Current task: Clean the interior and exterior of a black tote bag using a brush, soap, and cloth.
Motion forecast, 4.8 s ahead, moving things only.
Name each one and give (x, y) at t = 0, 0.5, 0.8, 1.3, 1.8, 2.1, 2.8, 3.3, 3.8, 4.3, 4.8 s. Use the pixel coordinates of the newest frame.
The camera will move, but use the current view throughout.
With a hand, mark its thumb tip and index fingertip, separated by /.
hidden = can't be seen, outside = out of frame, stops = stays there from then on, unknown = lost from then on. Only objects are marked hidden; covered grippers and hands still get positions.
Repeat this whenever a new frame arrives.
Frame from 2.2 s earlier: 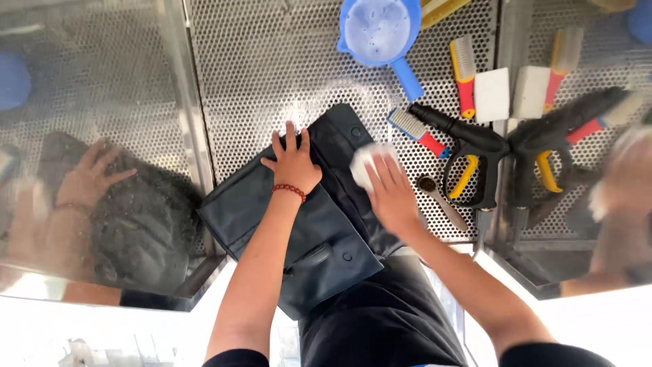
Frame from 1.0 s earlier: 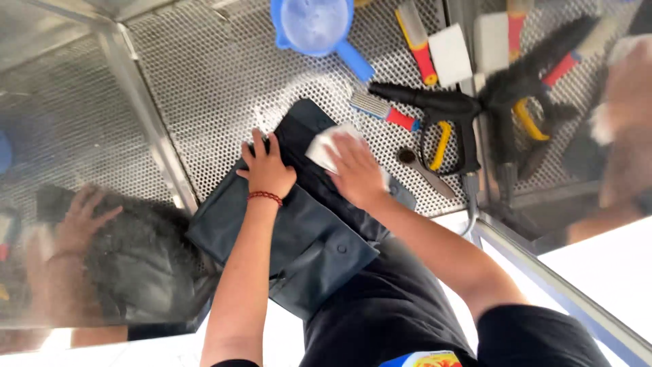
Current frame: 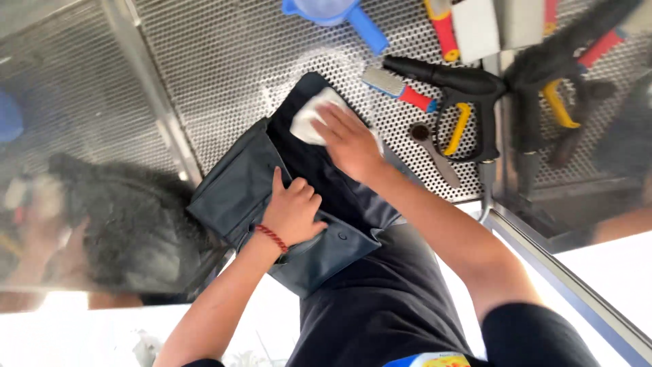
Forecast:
black tote bag: (301, 186) (292, 192) (275, 187) (274, 190) (273, 181) (278, 178) (296, 175) (300, 182) (297, 179) (297, 194) (295, 189)
white cloth: (321, 119) (331, 173) (331, 191) (324, 169) (316, 157) (340, 180) (331, 151) (332, 169) (381, 210) (417, 222) (314, 160)
left hand: (315, 216)/(308, 203) (294, 254)/(288, 255) (275, 251)/(268, 249) (275, 252)/(274, 255) (286, 247)/(285, 250) (310, 241)/(298, 240) (307, 221)/(302, 207) (312, 227)/(306, 232) (307, 216)/(306, 214) (308, 225)/(306, 221) (309, 218)/(306, 220)
right hand: (331, 142)/(315, 121) (338, 188)/(315, 177) (339, 203)/(315, 197) (328, 171)/(302, 167) (338, 179)/(314, 183) (359, 189)/(347, 207) (341, 159)/(319, 156) (348, 173)/(322, 176) (384, 219)/(378, 221) (430, 237)/(404, 230) (321, 178)/(298, 168)

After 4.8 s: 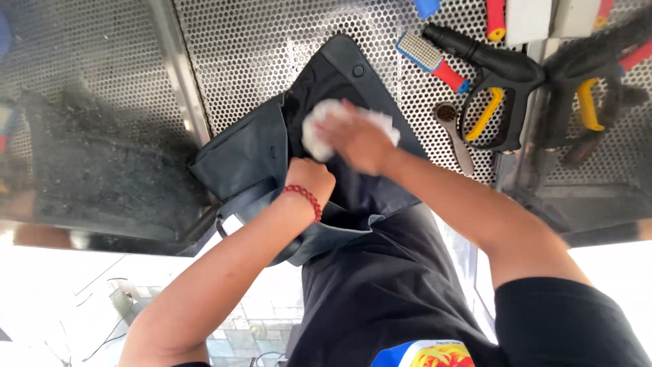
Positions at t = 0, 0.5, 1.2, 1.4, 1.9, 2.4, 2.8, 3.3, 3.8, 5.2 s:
black tote bag: (311, 155) (312, 158) (314, 158) (315, 158) (316, 157) (321, 154) (318, 155) (320, 160) (321, 161) (328, 151)
white cloth: (336, 127) (356, 170) (348, 125) (325, 126) (343, 125) (390, 181) (391, 173) (381, 207) (362, 126) (369, 165)
left hand: (322, 186)/(318, 189) (315, 183)/(313, 187) (313, 188)/(310, 192) (312, 189)/(311, 191) (318, 193)/(315, 196) (315, 176)/(312, 183) (311, 189)/(309, 194) (306, 194)/(304, 199) (313, 197)/(311, 199) (309, 218)/(308, 225)
right hand: (341, 147)/(318, 133) (365, 181)/(338, 176) (347, 132)/(344, 114) (328, 125)/(323, 104) (332, 140)/(321, 131) (379, 200)/(369, 199) (403, 158)/(403, 160) (388, 222)/(374, 209) (354, 127)/(348, 115) (373, 183)/(358, 171)

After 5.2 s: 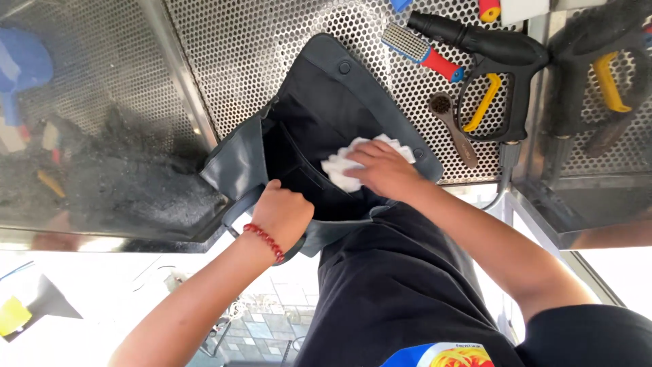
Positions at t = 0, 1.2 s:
black tote bag: (311, 153) (295, 194)
white cloth: (357, 163) (410, 162)
left hand: (294, 218)/(293, 225) (239, 292)/(240, 293)
right hand: (362, 181)/(346, 169) (400, 168)/(400, 159)

